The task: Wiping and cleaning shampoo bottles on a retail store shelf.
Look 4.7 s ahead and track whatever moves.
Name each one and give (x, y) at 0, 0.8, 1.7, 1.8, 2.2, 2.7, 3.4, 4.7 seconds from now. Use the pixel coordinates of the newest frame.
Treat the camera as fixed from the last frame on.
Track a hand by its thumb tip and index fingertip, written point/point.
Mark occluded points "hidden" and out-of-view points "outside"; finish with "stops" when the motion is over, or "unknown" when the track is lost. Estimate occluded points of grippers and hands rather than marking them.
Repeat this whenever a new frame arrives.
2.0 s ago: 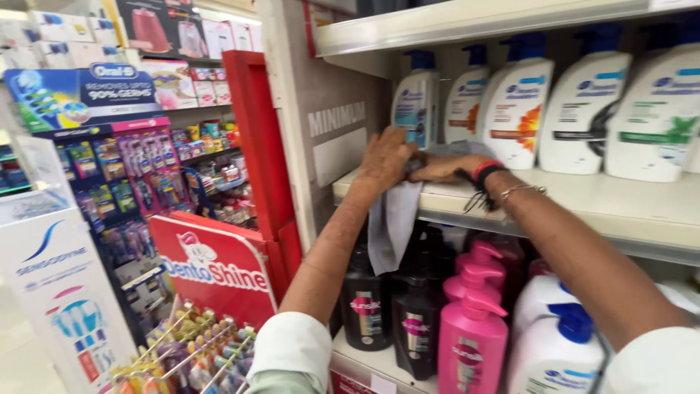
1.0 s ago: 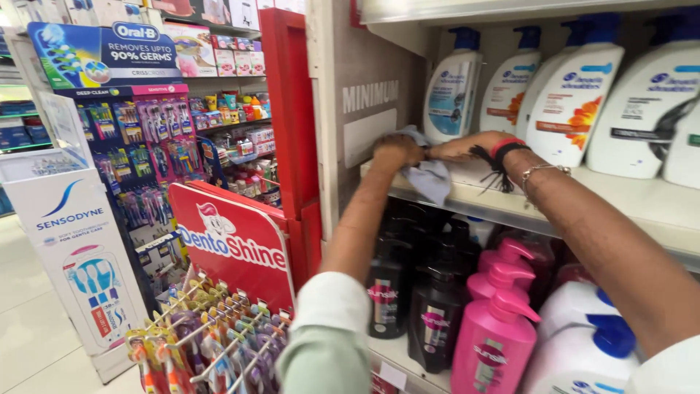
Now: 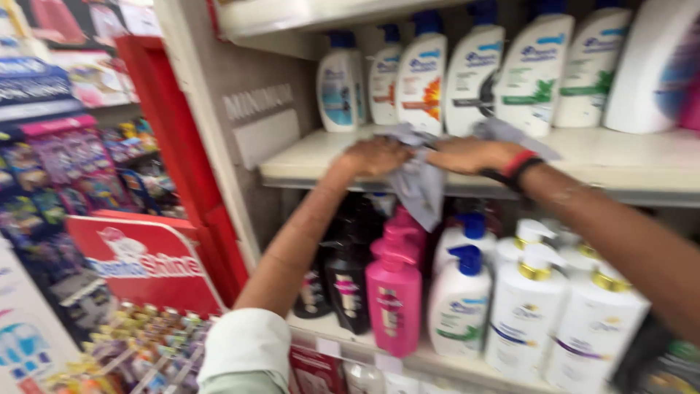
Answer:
grey cleaning cloth: (421, 175) (617, 176) outside outside outside outside outside (372, 163)
left hand: (410, 155)/(410, 150) (608, 160)/(587, 140) outside/(675, 140) outside outside outside outside (358, 163)/(353, 126)
right hand: (427, 155)/(442, 153) (618, 152)/(616, 155) outside outside outside outside outside (376, 165)/(386, 142)

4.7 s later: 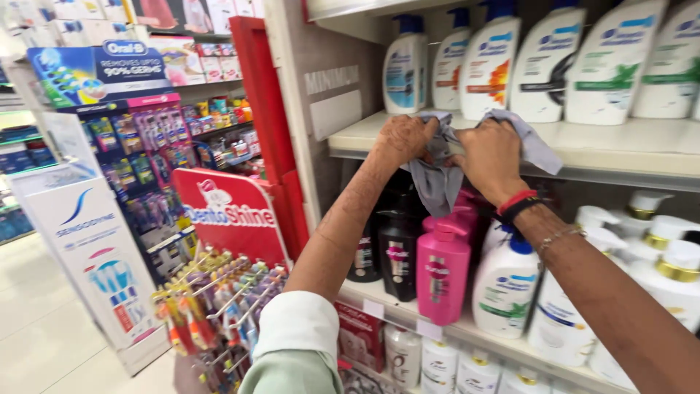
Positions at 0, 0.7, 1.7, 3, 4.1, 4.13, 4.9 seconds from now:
grey cleaning cloth: (443, 162) (309, 170) outside outside outside outside outside
left hand: (429, 161)/(428, 127) (293, 166)/(292, 156) outside outside outside outside outside
right hand: (449, 163)/(461, 143) (326, 165)/(325, 158) outside outside outside outside outside

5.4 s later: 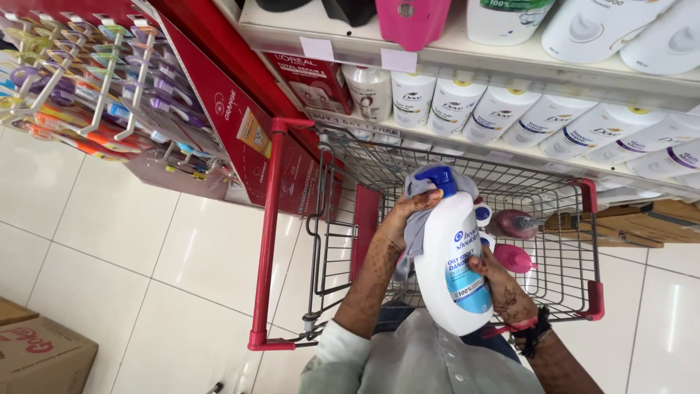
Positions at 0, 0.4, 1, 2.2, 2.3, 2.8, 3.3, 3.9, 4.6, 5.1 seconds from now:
grey cleaning cloth: (416, 224) (422, 218) (456, 213) (424, 206) (421, 201) (434, 206) (405, 215) (439, 235) (434, 227) (433, 243)
white Head & Shoulders pump bottle with blue label: (453, 257) (457, 258) (456, 229) (452, 257) (451, 252) (451, 251) (446, 252) (462, 228) (458, 231) (467, 246)
left hand: (430, 200)/(431, 183) (447, 193)/(442, 184) (494, 235)/(458, 197) (440, 201)/(431, 179) (447, 196)/(436, 183) (447, 206)/(439, 178) (412, 167)/(412, 168) (452, 236)/(428, 198) (487, 247)/(496, 225) (462, 248)/(447, 200)
right hand: (466, 263)/(458, 244) (447, 284)/(452, 247) (444, 263)/(474, 225) (444, 283)/(449, 247) (436, 277)/(446, 238) (431, 276)/(462, 222) (430, 282)/(453, 222) (446, 262)/(474, 209) (450, 257)/(481, 220) (447, 276)/(467, 224)

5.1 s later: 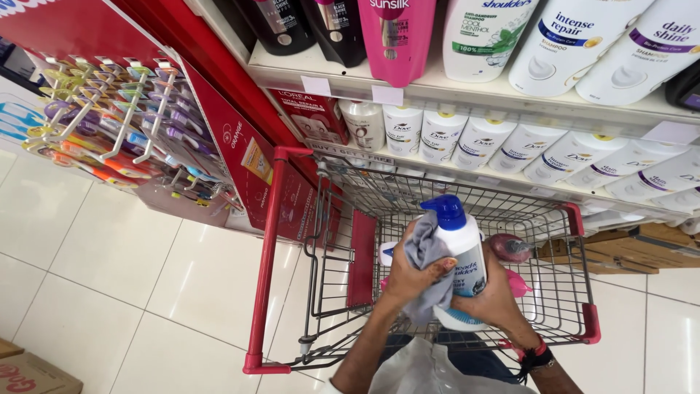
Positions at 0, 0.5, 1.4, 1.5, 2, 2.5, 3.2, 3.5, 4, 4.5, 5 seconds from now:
grey cleaning cloth: (427, 263) (412, 260) (425, 244) (424, 244) (445, 268) (428, 287) (420, 287) stops
white Head & Shoulders pump bottle with blue label: (459, 266) (449, 290) (450, 269) (450, 269) (474, 243) (480, 243) (464, 232) (423, 211) (335, 39) outside hidden
left hand: (454, 267)/(439, 222) (425, 248)/(428, 215) (444, 228)/(430, 222) (440, 216)/(429, 220) (463, 264)/(440, 231) (413, 281)/(417, 279) (420, 265)/(414, 220) (418, 237)/(395, 202) (332, 109)/(280, 43) outside unknown
right hand: (442, 296)/(460, 245) (450, 311)/(454, 269) (425, 296)/(459, 243) (427, 295)/(460, 243) (474, 268)/(475, 242) (523, 233)/(488, 221) (490, 239)/(471, 224) (448, 225)/(457, 178) (368, 113)/(393, 4) unknown

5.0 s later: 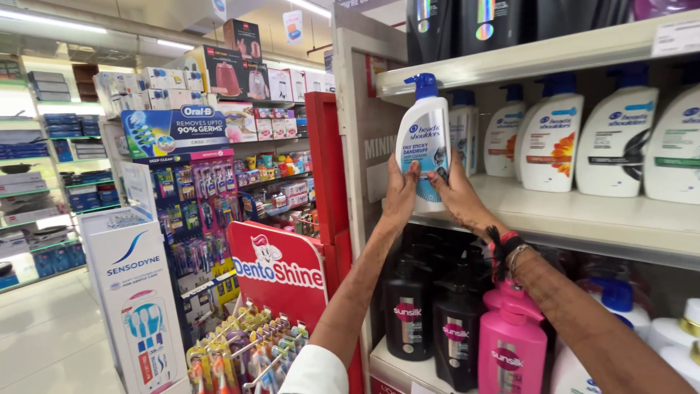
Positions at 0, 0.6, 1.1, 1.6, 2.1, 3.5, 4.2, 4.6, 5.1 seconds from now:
left hand: (412, 167)/(404, 150) (417, 163)/(414, 169) (423, 153)/(416, 147) (417, 162)/(408, 142) (410, 163)/(399, 146) outside/(405, 373) outside outside outside
right hand: (429, 174)/(441, 141) (432, 170)/(432, 167) (434, 163)/(446, 150) (429, 176)/(450, 150) (422, 183)/(446, 152) outside outside outside outside

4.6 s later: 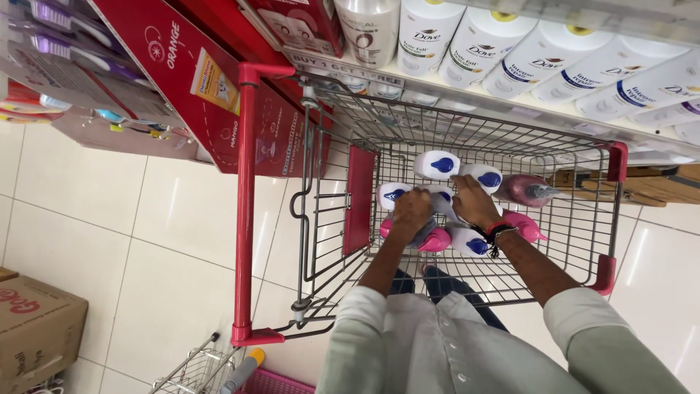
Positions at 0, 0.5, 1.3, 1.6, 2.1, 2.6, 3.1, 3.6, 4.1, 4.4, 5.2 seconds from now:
grey cleaning cloth: (424, 222) (407, 222) (427, 171) (418, 188) (431, 256) (423, 222) (444, 212) (421, 241) (388, 227) (416, 221) (440, 194)
white Head & Shoulders pump bottle with green label: (436, 166) (433, 170) (462, 187) (451, 201) (462, 210) (480, 204) (478, 205) (480, 226) (478, 224) (502, 212) (477, 245)
left hand: (427, 200)/(426, 197) (386, 203)/(394, 201) (437, 191)/(437, 170) (406, 179)/(419, 178) (409, 199)/(437, 194) (428, 213)/(425, 200) (494, 252)/(475, 217) (442, 272)/(433, 236) (417, 257)/(385, 234) (476, 261)/(456, 226) (480, 203)/(448, 171)
right hand: (455, 198)/(453, 176) (445, 177)/(441, 159) (470, 199)/(472, 174) (472, 212)/(481, 181) (466, 217)/(499, 159) (461, 216)/(478, 194) (508, 207)/(473, 203) (524, 203)/(480, 192) (526, 209)/(484, 191) (526, 206)/(491, 193) (493, 231)/(480, 198)

